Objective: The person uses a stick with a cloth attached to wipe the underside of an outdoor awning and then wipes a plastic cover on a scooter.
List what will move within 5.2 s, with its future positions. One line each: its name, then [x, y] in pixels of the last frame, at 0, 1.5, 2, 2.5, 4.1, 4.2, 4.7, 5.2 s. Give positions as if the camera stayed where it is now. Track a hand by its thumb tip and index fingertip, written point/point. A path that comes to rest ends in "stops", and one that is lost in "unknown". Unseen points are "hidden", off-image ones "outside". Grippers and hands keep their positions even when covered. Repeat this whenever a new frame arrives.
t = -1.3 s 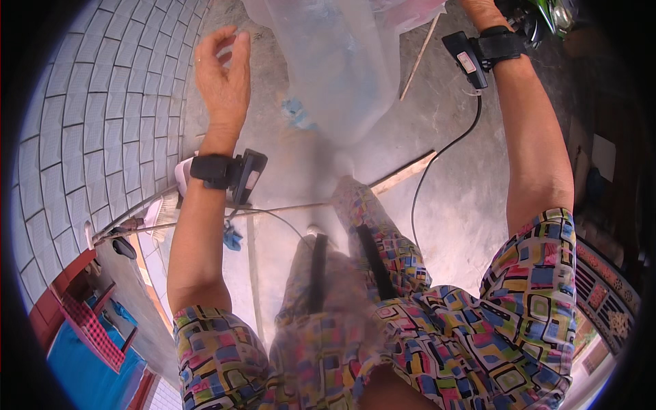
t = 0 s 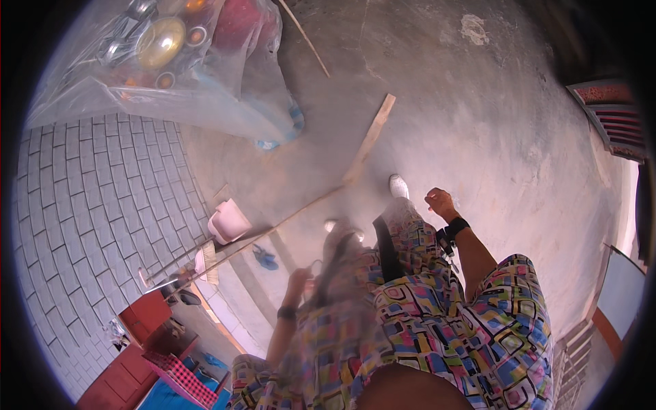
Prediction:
right hand: [425, 195]/[428, 195] [426, 176]/[427, 172] [427, 177]/[431, 178] [440, 187]/[441, 182] unknown

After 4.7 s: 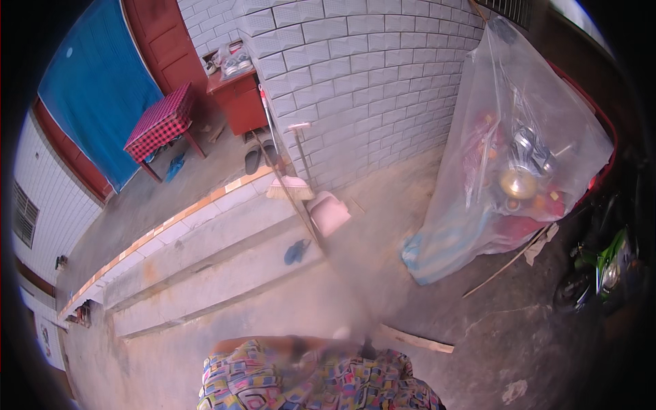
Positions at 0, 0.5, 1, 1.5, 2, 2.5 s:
left hand: [340, 355]/[348, 348] [313, 342]/[316, 340] [313, 329]/[313, 329] [311, 350]/[310, 346] [299, 371]/[299, 368] [271, 345]/[272, 342]

